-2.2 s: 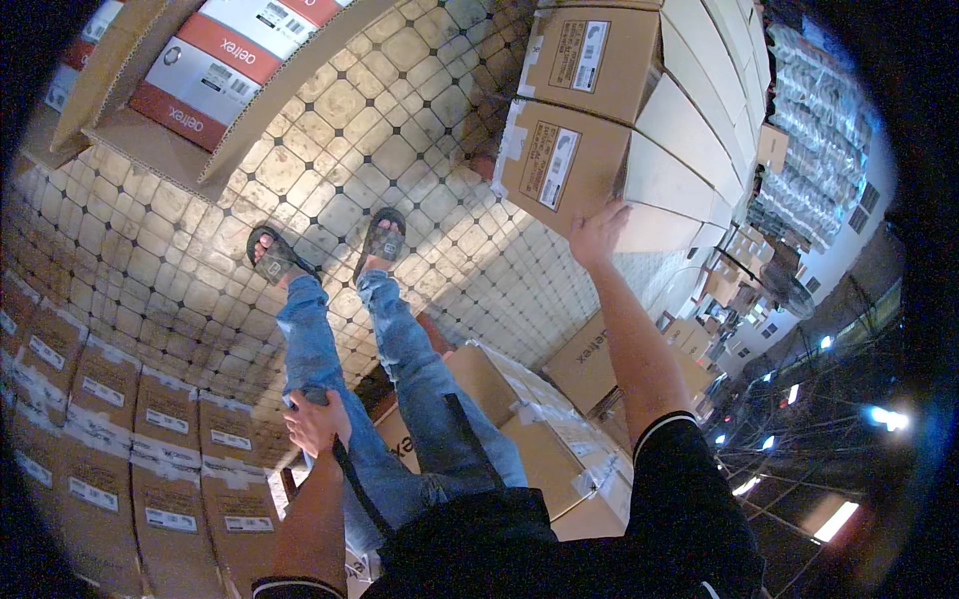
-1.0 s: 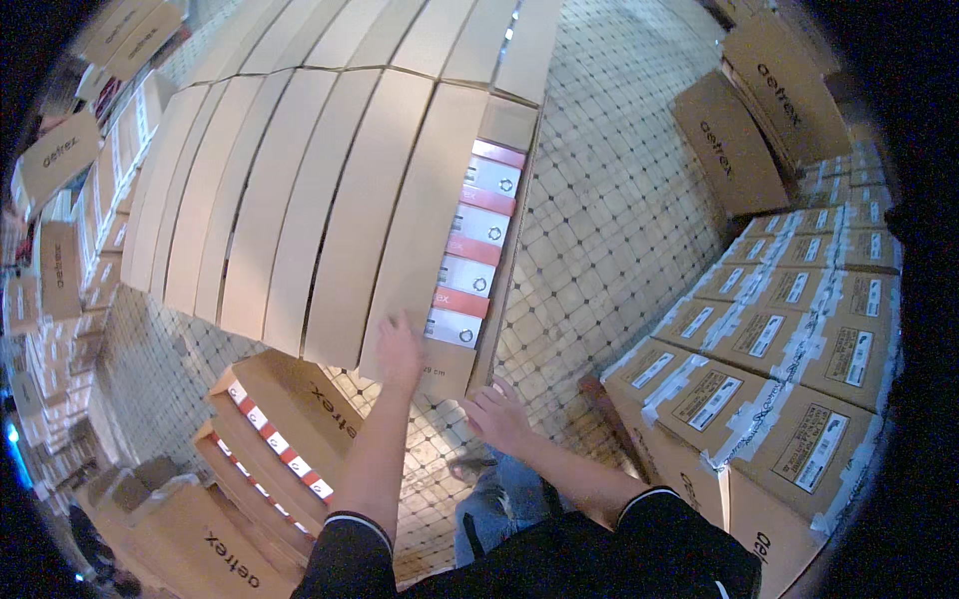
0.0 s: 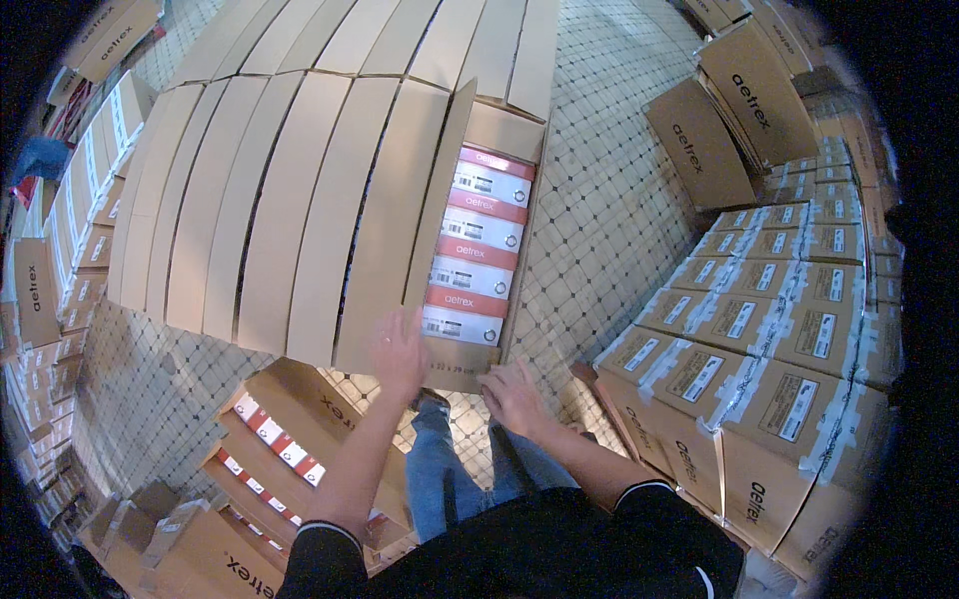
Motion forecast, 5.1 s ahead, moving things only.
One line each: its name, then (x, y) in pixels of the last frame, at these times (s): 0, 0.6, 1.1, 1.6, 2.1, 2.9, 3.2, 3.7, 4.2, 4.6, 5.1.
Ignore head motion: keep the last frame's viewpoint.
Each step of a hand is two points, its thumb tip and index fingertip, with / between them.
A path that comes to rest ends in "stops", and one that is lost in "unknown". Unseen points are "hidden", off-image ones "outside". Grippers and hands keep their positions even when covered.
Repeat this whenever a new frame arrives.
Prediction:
long cardboard carton of shoe boxes: (474, 247) (463, 255) (472, 241) (471, 248) (468, 255) (464, 254) (463, 254) (464, 265) (462, 272) (463, 272) (467, 258)
left hand: (418, 343)/(415, 309) (457, 356)/(441, 362) (414, 373)/(393, 361) (397, 374)/(385, 375) (397, 365)/(386, 367) stops
right hand: (488, 397)/(482, 377) (521, 135)/(500, 149) (538, 84)/(532, 91) (509, 285)/(515, 263) (523, 284)/(523, 261) stops

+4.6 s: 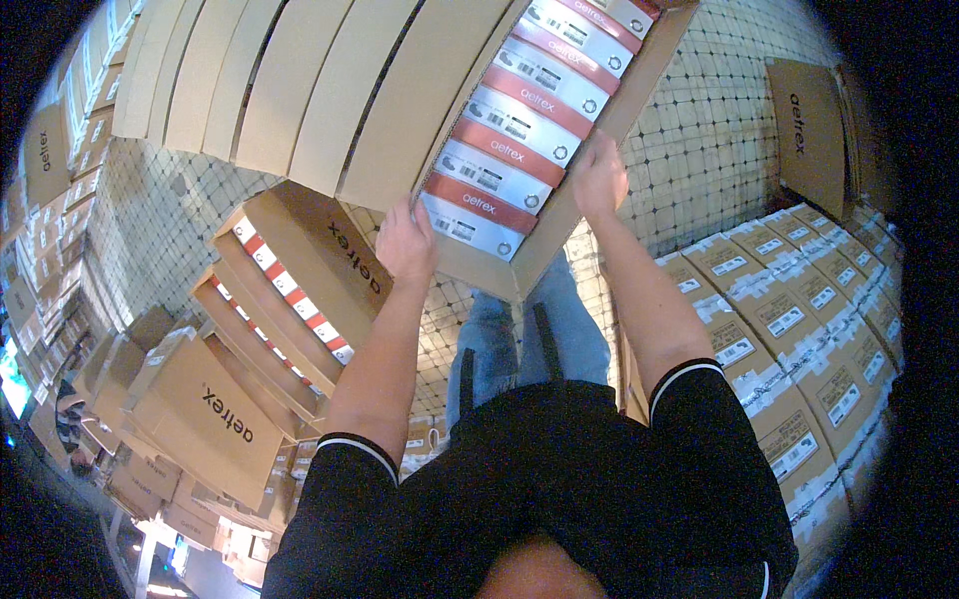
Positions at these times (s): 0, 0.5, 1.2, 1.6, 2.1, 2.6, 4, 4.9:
long cardboard carton of shoe boxes: (521, 123) (532, 106) (539, 104) (539, 103) (542, 103) (574, 125) stops
long cardboard carton of shoe boxes: (378, 87) (378, 87) (378, 87) (378, 87) (378, 87) (384, 75) (390, 111) (403, 101)
left hand: (421, 205)/(406, 197) (418, 206)/(403, 198) (418, 209)/(402, 201) (415, 216)/(399, 203) (432, 219)/(415, 199) (334, 255)/(333, 249) (339, 296)/(334, 296) (354, 312)/(348, 313)
right hand: (592, 150)/(598, 135) (591, 157)/(596, 140) (592, 166)/(596, 143) (581, 169)/(589, 142) (583, 161)/(599, 137) (364, 211)/(361, 181) (396, 188)/(412, 172) (374, 152)/(386, 120)

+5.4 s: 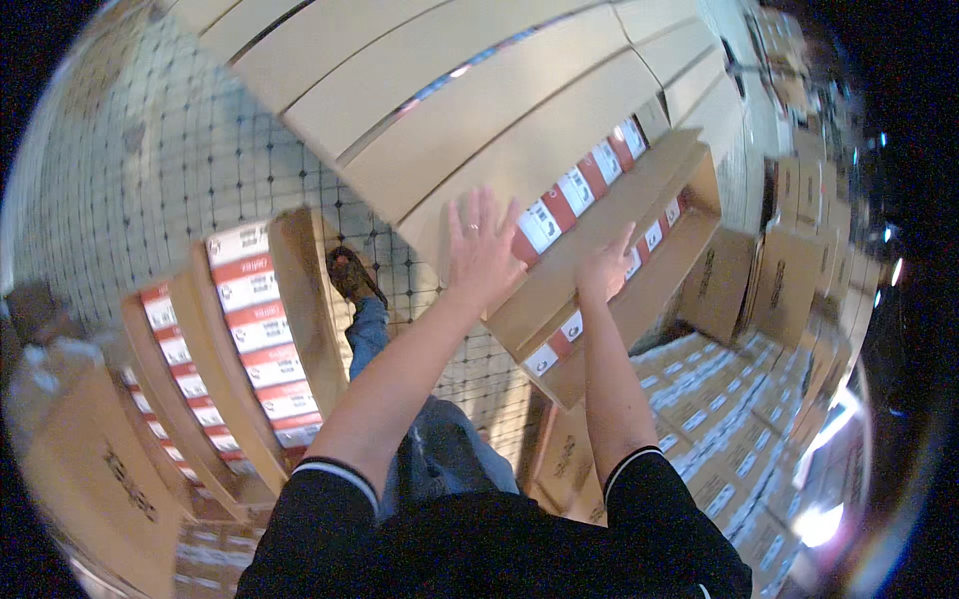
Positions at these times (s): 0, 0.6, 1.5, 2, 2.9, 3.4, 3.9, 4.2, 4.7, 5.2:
long cardboard carton of shoe boxes: (572, 202) (547, 176) (520, 193) (515, 189) (527, 172) (531, 170) (528, 169) (529, 170) (535, 174) (545, 167)
left hand: (513, 251)/(504, 199) (510, 255)/(525, 226) (524, 162)/(511, 135) (512, 146)/(490, 127) (502, 152)/(484, 136) (502, 151)/(488, 134) (500, 154)/(485, 136) (501, 158)/(486, 138) (488, 169)/(477, 150) (493, 169)/(484, 149)
right hand: (602, 247)/(632, 227) (579, 266)/(596, 244) (584, 251)/(596, 235) (583, 250)/(595, 235) (575, 253)/(590, 235) (575, 254)/(587, 238) (566, 261)/(582, 243) (567, 261)/(582, 246) (655, 116)/(656, 117) (727, 117)/(708, 111)

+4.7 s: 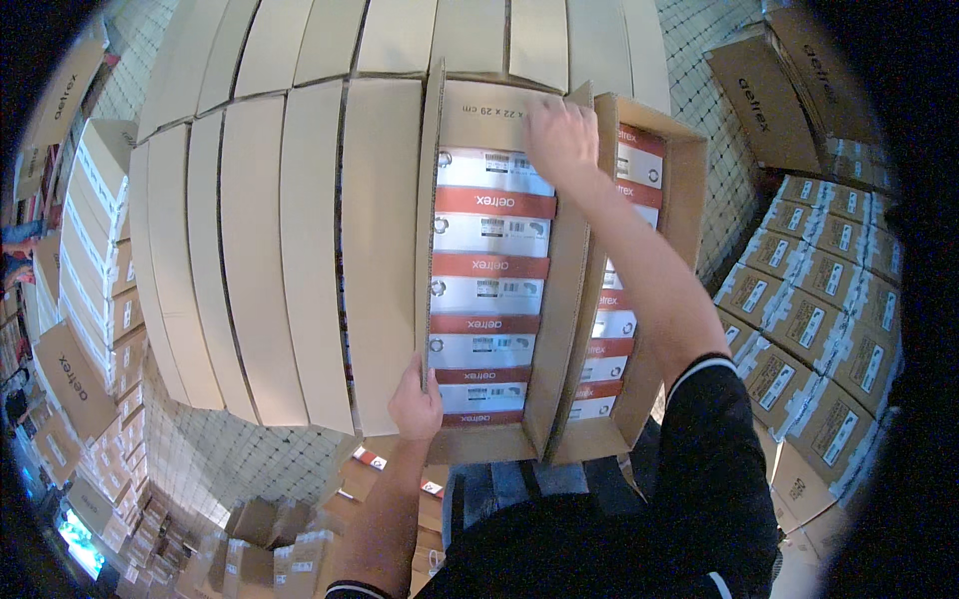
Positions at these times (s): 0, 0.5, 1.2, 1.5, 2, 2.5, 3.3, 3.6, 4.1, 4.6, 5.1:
long cardboard carton of shoe boxes: (489, 273) (491, 259) (483, 262) (483, 257) (534, 254) stops
long cardboard carton of shoe boxes: (340, 255) (340, 255) (340, 255) (340, 255) (340, 255) (362, 264) (376, 252) (370, 245) (369, 244) (369, 259) (381, 274)
left hand: (429, 372)/(415, 356) (430, 374)/(415, 356) (427, 373)/(412, 355) (428, 370)/(414, 353) (366, 418)/(365, 414) (362, 417)/(336, 399) (459, 474)/(460, 468) stops
right hand: (526, 125)/(531, 115) (598, 22)/(572, 34) (458, 416)/(458, 428) (420, 502)/(427, 499) (408, 489)/(412, 480) (358, 402)/(349, 384) (362, 383)/(350, 351) (359, 375)/(346, 339) (361, 376)/(351, 342) (380, 393)/(368, 374) (421, 416)/(412, 397)

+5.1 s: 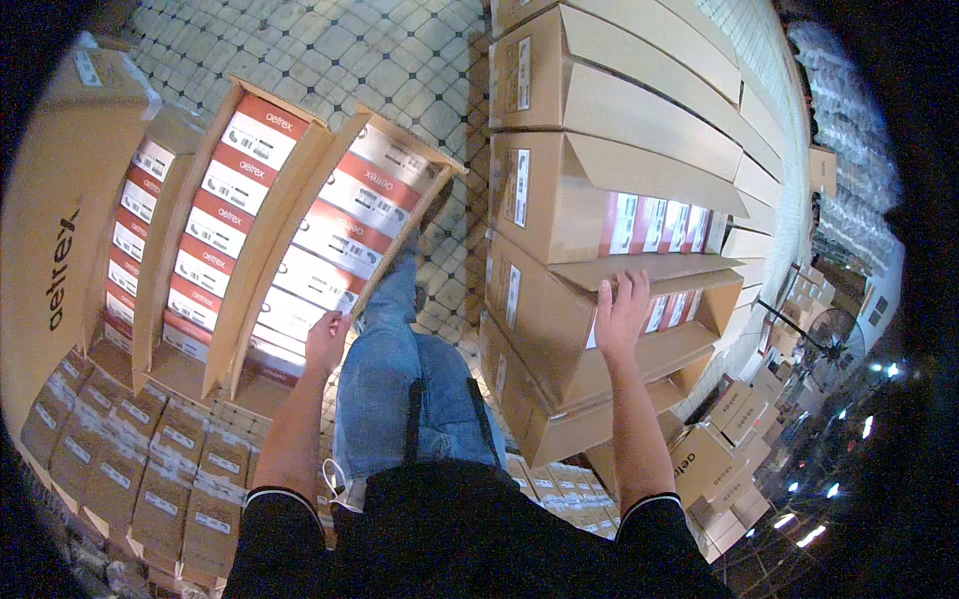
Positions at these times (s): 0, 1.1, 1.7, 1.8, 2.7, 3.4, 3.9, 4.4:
long cardboard carton of shoe boxes: (614, 210) (645, 212) (673, 221) (674, 221) (659, 219) (666, 220) (668, 218) (675, 217)
left hand: (346, 316)/(339, 316) (633, 160)/(631, 151) (631, 165)/(620, 146) (626, 167)/(616, 148) (630, 165)/(620, 144) (620, 163)/(612, 142) (607, 159)/(602, 139) (596, 151)/(596, 137)
right hand: (603, 286)/(619, 276) (588, 268)/(597, 266) (523, 261)/(545, 243) (523, 258)/(545, 242) (527, 208)/(520, 212) (578, 199)/(560, 212) (621, 205)/(604, 217) (654, 218)/(645, 224)

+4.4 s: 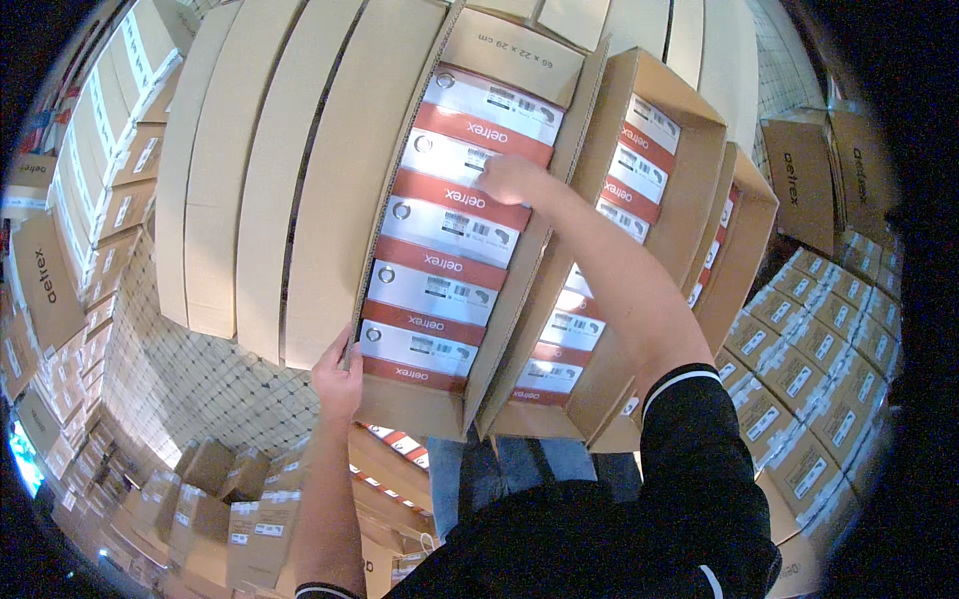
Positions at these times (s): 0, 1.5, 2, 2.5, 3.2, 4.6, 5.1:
long cardboard carton of shoe boxes: (457, 225) (463, 211) (456, 204) (466, 206) (480, 207) stops
left hand: (357, 348)/(347, 328) (357, 345)/(346, 327) (353, 348)/(345, 327) (374, 350)/(363, 326) (291, 343)/(276, 299) (207, 365)/(211, 340) (207, 367)/(210, 344)
right hand: (483, 182)/(495, 181) (548, 115)/(559, 87) (408, 270)/(421, 240) (449, 272)/(443, 234) (329, 378)/(337, 354) (310, 399)/(331, 388) (321, 380)/(344, 366)

